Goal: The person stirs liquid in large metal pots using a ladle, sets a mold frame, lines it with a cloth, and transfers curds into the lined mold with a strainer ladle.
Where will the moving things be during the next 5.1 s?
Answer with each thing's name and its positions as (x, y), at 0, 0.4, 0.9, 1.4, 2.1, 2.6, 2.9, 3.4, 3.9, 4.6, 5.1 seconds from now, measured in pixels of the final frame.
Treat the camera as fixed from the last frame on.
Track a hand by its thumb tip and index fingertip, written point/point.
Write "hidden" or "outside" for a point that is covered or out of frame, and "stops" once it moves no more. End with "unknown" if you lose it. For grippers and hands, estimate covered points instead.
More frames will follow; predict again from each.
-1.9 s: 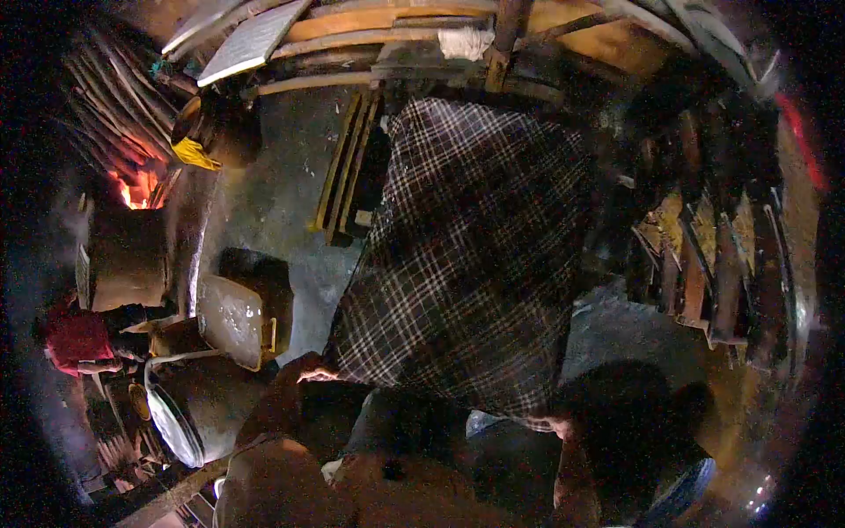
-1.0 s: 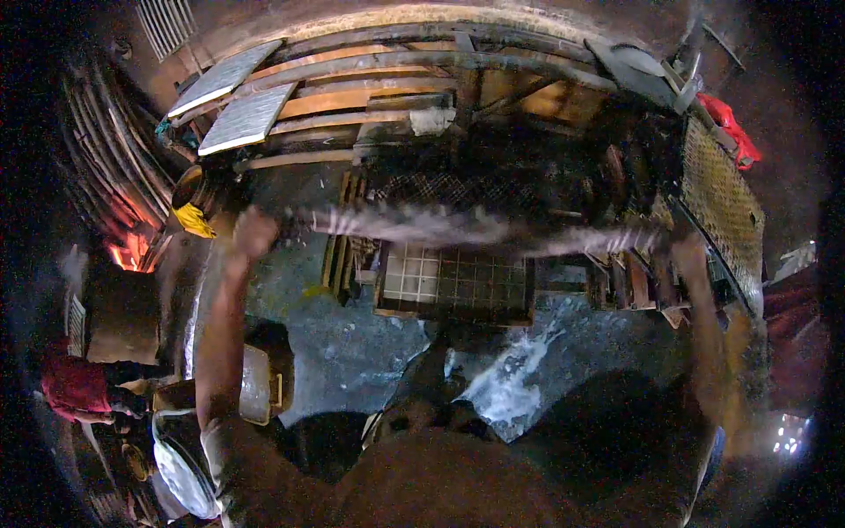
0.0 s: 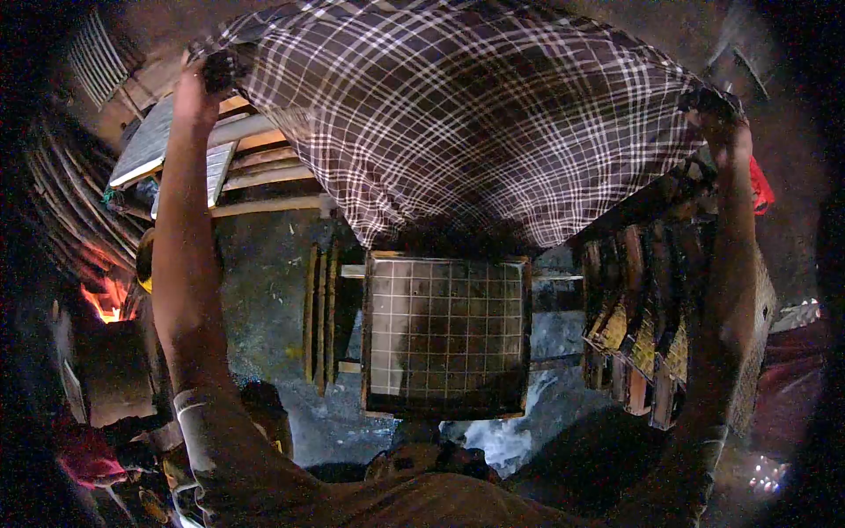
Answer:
dark plaid cloth: (459, 125) (461, 114) (470, 153) (439, 292) (440, 323) (446, 295) (446, 295) (444, 285) (440, 276) (438, 295) (461, 293)
left hand: (211, 57)/(225, 46) (193, 66)/(198, 45) (172, 111)/(181, 82) (157, 370)/(160, 351) (296, 443)/(292, 438) (336, 333)/(331, 335) (338, 256)/(335, 250) (349, 207)/(349, 212) (351, 258)/(346, 259) (327, 314)/(319, 311) (347, 339)/(354, 342)
right hand: (728, 104)/(717, 92) (737, 115)/(724, 102) (733, 139)/(725, 133) (703, 340)/(698, 323) (600, 425)/(608, 418) (548, 345)/(556, 339) (544, 249)/(547, 245) (538, 210)/(540, 210) (536, 263)/(539, 263) (519, 447)/(524, 446) outside

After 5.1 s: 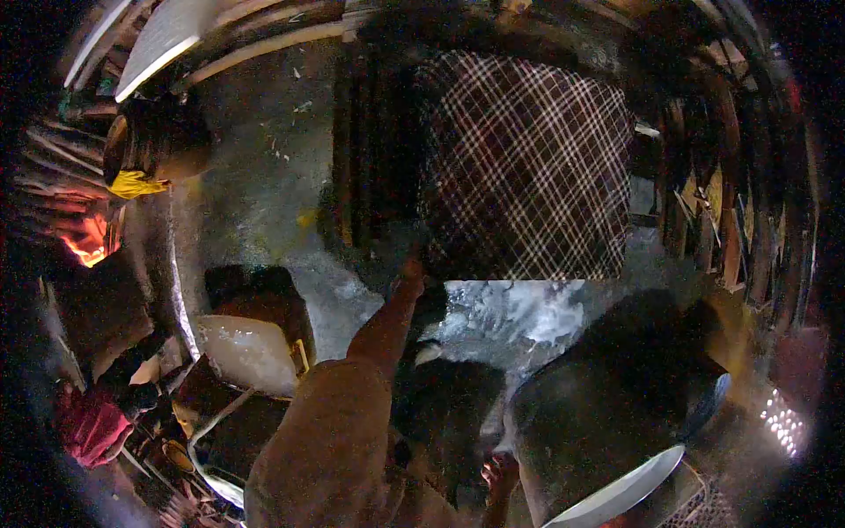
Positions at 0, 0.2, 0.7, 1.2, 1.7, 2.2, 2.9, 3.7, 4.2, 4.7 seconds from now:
round woven sieve: hidden hidden hidden (418, 471) (418, 471) (418, 471) (418, 481) outside outside (213, 378)
left hand: (419, 248)/(423, 244) (411, 259)/(418, 252) (389, 351)/(391, 343) (479, 465)/(482, 462) (447, 390)/(444, 391) (476, 500)/(478, 494) (469, 494)/(471, 488) (507, 410)/(503, 410) (464, 456)/(461, 454) (422, 450)/(421, 447)
right hand: (498, 455)/(500, 451) (487, 457)/(488, 454) (468, 473)/(471, 463) (480, 512)/(484, 508) (413, 527)/(415, 525) (369, 453)/(368, 451) (384, 482)/(383, 483) outside (210, 527)/(207, 521) (194, 369)/(190, 343)

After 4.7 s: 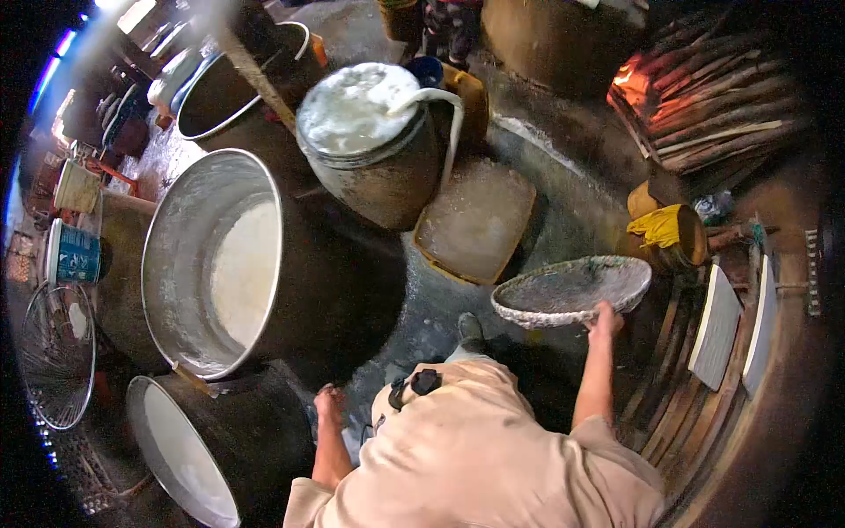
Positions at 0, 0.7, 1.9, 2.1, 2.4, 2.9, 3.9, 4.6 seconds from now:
round woven sieve: (572, 290) (523, 282) hidden hidden hidden hidden hidden hidden
wide metal ladle with wooden handle: (198, 384) (198, 384) (198, 384) (198, 384) (198, 384) (198, 384) (177, 396) (265, 239)
left hand: (331, 387)/(332, 385) (342, 408)/(340, 404) (252, 217)/(263, 213) (280, 171)/(291, 166) (295, 139)/(306, 126) (197, 307)/(196, 290) (265, 428)/(271, 423) (221, 390)/(236, 393)
right hand: (600, 302)/(610, 308) (545, 268)/(543, 270) (360, 127)/(363, 132) (330, 118)/(322, 124) (271, 142)/(266, 139) (192, 238)/(186, 234) (184, 347)/(173, 344) (266, 208)/(269, 201)

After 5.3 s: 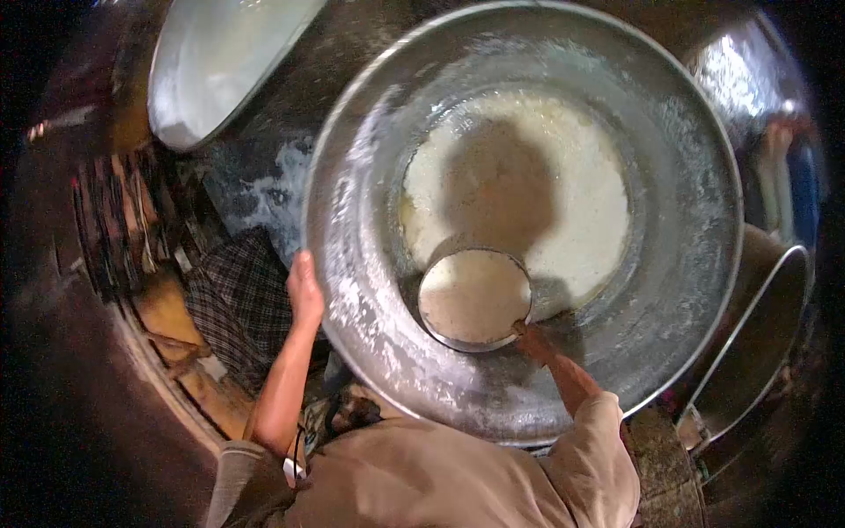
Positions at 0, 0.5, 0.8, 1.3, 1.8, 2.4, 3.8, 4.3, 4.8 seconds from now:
wide metal ladle with wooden handle: (475, 300) (445, 324) (342, 359) (235, 367) (238, 339) (124, 360) (513, 320) (558, 402) (472, 452)
left hand: (305, 253)/(314, 254) (265, 323)/(273, 315) (327, 433)/(333, 430) (317, 468)/(322, 468) (367, 489)/(367, 486) (275, 434)/(281, 424) (318, 378)/(332, 356) (309, 391)/(319, 374) (356, 503)/(360, 493)
right hand: (518, 342)/(520, 339) (503, 434)/(504, 421) (406, 464)/(394, 449) (257, 404)/(258, 396) (255, 356)/(259, 357) (168, 403)/(159, 382) (566, 361)/(563, 355) (621, 509)/(619, 500) outside

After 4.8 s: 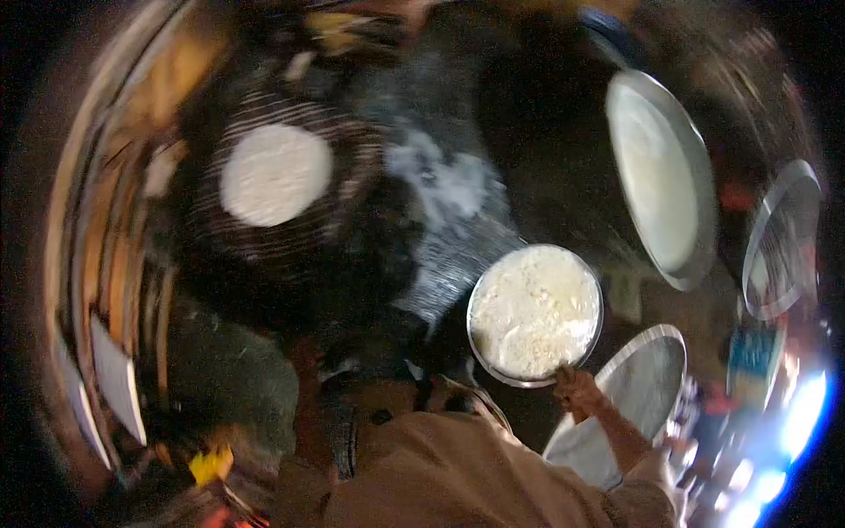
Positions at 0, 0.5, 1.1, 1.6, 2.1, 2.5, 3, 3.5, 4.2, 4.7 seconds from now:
wide metal ladle with wooden handle: (535, 314) (365, 211) (412, 159) (678, 384) (609, 431) (576, 378) (612, 403) (660, 443) (374, 222) (311, 182)
left hand: (306, 338)/(309, 334) (321, 463)/(331, 453) (348, 448)/(350, 439) (582, 388)/(572, 378) (632, 397)/(617, 385) (638, 406)/(621, 396) (650, 409)/(633, 413) (547, 398)/(546, 390) (289, 450)/(298, 439) (318, 482)/(329, 473)
right hand: (556, 394)/(552, 377) (378, 287)/(378, 277) (418, 209)/(440, 208) (651, 434)/(646, 431) (587, 446)/(584, 451) (559, 403)/(556, 400) (592, 445)/(589, 447) (654, 494)/(648, 492) (395, 319)/(393, 308) (321, 248)/(321, 248)

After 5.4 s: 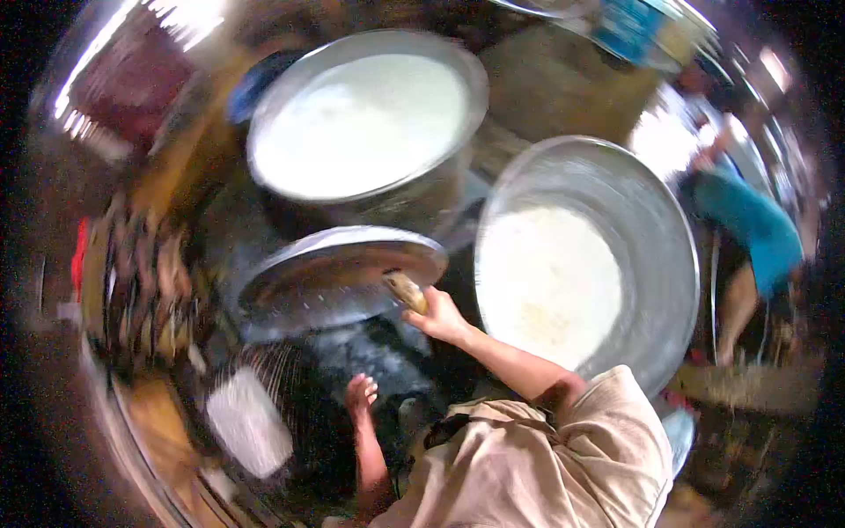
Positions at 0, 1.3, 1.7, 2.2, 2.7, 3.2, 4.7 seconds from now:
wide metal ladle with wooden handle: (343, 277) (568, 252) (571, 240) (346, 347) (246, 417) (238, 400) (556, 276)
left hand: (361, 379)/(362, 375) (461, 292)/(456, 304) (439, 321)/(439, 317) (336, 482)/(341, 478) outside/(355, 524) (367, 514)/(367, 506) (442, 263)/(427, 274)
right hand: (407, 314)/(420, 300) (558, 295)/(560, 295) (613, 295)/(617, 296) (400, 375)/(403, 365) (270, 422)/(275, 423) (257, 411)/(263, 404) (548, 305)/(546, 307)

